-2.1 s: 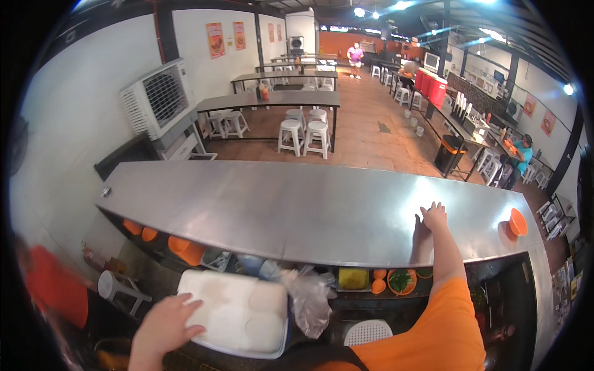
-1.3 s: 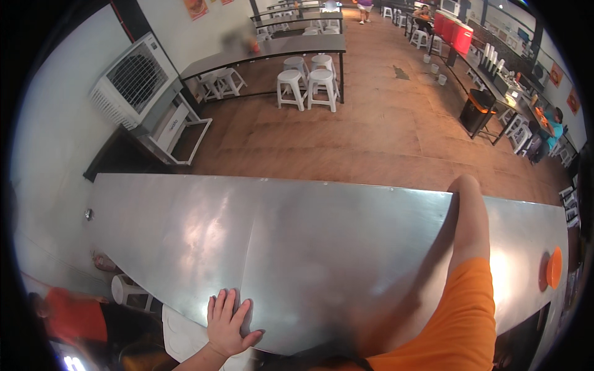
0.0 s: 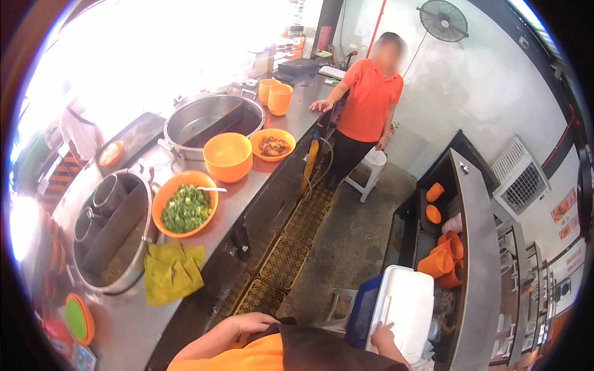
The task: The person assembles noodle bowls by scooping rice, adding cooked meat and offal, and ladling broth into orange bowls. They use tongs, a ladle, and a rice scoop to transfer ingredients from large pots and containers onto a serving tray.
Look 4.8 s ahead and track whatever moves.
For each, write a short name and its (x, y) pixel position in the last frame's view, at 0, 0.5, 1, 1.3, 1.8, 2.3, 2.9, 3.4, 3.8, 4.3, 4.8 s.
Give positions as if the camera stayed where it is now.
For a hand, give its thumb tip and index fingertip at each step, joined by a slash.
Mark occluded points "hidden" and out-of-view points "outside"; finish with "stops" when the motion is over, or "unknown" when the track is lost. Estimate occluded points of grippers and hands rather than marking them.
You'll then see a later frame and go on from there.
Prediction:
orange bowl of chopped greens: (186, 205) (186, 205) (182, 203) (178, 195) (178, 189) (176, 187) (170, 179) stops
left hand: (280, 329)/(283, 329) (253, 292)/(254, 294) (190, 233)/(190, 229) (182, 226)/(187, 224) (187, 226)/(192, 222) (174, 216)/(174, 211) (179, 220)/(181, 217) (189, 237)/(186, 228) (180, 243)/(172, 234) (176, 246)/(164, 239) (170, 243)/(160, 239)
right hand: (372, 337)/(382, 322) (377, 340)/(377, 327) (336, 257)/(340, 255) (306, 236)/(312, 243) (272, 204)/(272, 208) (239, 165)/(236, 171) (258, 203)/(260, 212) (265, 203)/(270, 209) (263, 121)/(263, 120) (239, 117)/(239, 117) (232, 155)/(237, 150)

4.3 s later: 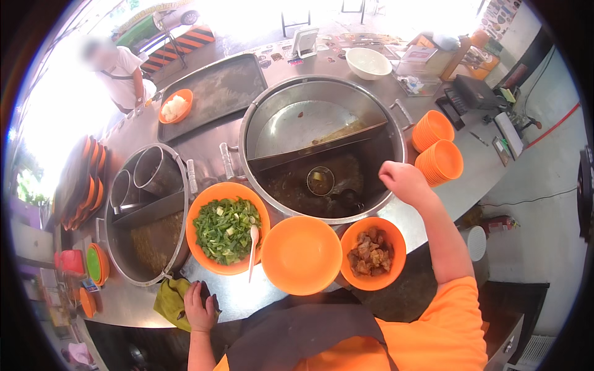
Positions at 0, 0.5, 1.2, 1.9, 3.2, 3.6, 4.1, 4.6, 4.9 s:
small wire skimmer: (321, 181) (321, 179) (316, 175) (314, 173) (317, 174) (342, 159) (302, 179) (315, 179) (334, 167)
right hand: (385, 178)/(386, 176) (345, 205)/(356, 198) (343, 185)/(344, 184) (343, 180)/(344, 180) (345, 177)/(351, 173) (358, 166)/(362, 165) (327, 188)/(335, 184) (348, 178)/(348, 178) (362, 172)/(364, 171)

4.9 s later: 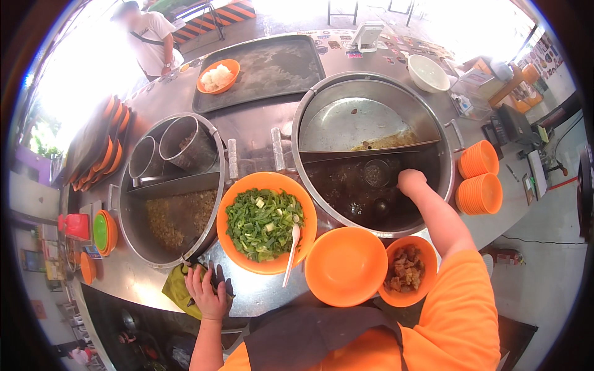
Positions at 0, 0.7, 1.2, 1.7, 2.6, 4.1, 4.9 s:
small orange soup bowl: hidden hidden hidden hidden (488, 191) (497, 181) (512, 214)
small wire skimmer: (376, 173) (357, 178) stops
right hand: (403, 185)/(404, 183) (386, 194)/(386, 192) (391, 194)/(388, 192) (395, 185)/(392, 183) (500, 183)/(506, 181) (508, 180)/(512, 175) (512, 226)/(513, 218)

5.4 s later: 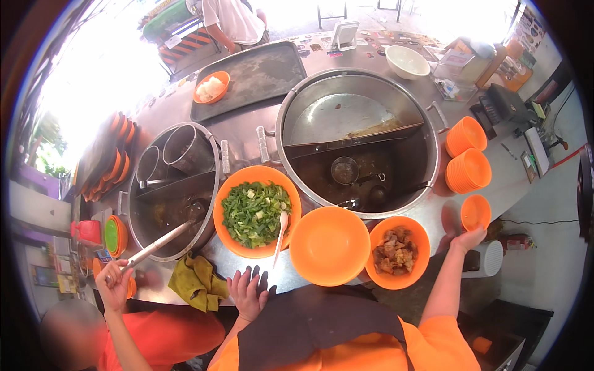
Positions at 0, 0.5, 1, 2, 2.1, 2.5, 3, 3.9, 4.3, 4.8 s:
small orange soup bowl: (475, 213) (469, 212) (489, 218) (509, 210) (509, 210) (509, 200) (506, 181) (365, 163) (246, 201) (220, 218)
long steel ladle: (172, 236) (172, 236) (172, 236) (172, 236) (172, 236) (172, 236) (172, 236) (166, 223) (164, 233) (117, 272)
left hand: (267, 291)/(256, 276) (267, 289)/(258, 276) (267, 289)/(258, 277) (271, 288)/(261, 276) (270, 288)/(260, 276) (262, 287)/(252, 277) (161, 259)/(150, 264) (176, 211)/(177, 208) (178, 232)/(179, 233) (147, 274)/(144, 266)
right hand: (483, 224)/(483, 219) (480, 223)/(482, 221) (496, 231)/(492, 219) (513, 222)/(510, 206) (513, 223)/(510, 207) (512, 214)/(509, 196) (511, 187)/(505, 167) (410, 152)/(388, 150) (271, 184)/(254, 189) (229, 204)/(229, 204)

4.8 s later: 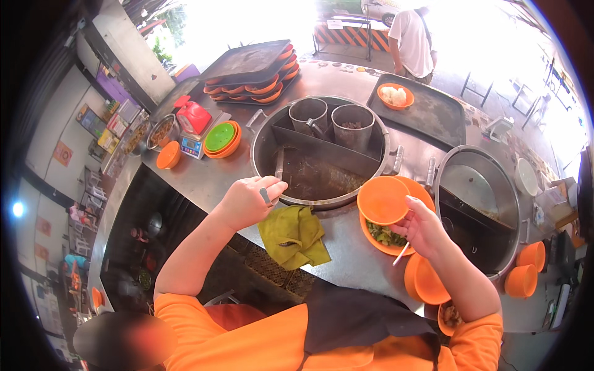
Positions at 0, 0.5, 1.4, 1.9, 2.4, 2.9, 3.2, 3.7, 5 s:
small orange soup bowl: (383, 200) (357, 195) (332, 180) (321, 173) (325, 171) (329, 174) (355, 174) (414, 189) (452, 233)
long steel ladle: (278, 172) (273, 165) (251, 126) (258, 120) (261, 112) (243, 121) (270, 150) (300, 186) hidden
left hand: (276, 196)/(283, 187) (282, 170)/(281, 164) (163, 44)/(173, 45) (165, 39)/(178, 40) (164, 44)/(181, 40) (142, 60)/(151, 58) (256, 131)/(257, 131) (310, 187)/(309, 183) (310, 108)/(307, 106)
right hand: (410, 196)/(399, 196) (375, 195)/(373, 193) (346, 184)/(347, 181) (336, 175)/(335, 174) (340, 175)/(338, 172) (345, 177)/(343, 175) (375, 180)/(369, 176) (435, 200)/(426, 194) (468, 249)/(462, 240)

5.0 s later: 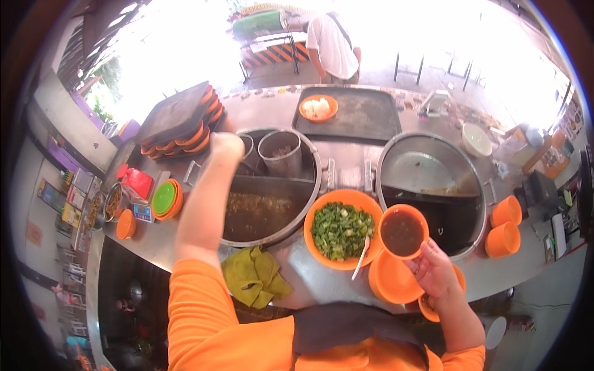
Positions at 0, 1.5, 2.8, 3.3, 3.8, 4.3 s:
small orange soup bowl: (403, 232) (389, 227) (365, 125) (379, 120) (386, 119) (373, 115)
metal tongs: (247, 165) (354, 215) hidden (242, 169) stops
left hand: (234, 150)/(231, 148) (308, 223)/(312, 207) (258, 175)/(251, 154) (246, 270)/(235, 258) (261, 283)/(247, 268) (254, 275)/(242, 262)
right hand: (425, 242)/(417, 234) (411, 233)/(402, 227) (375, 131)/(374, 129) (386, 124)/(387, 126) (392, 125)/(394, 125) (412, 113)/(410, 118)

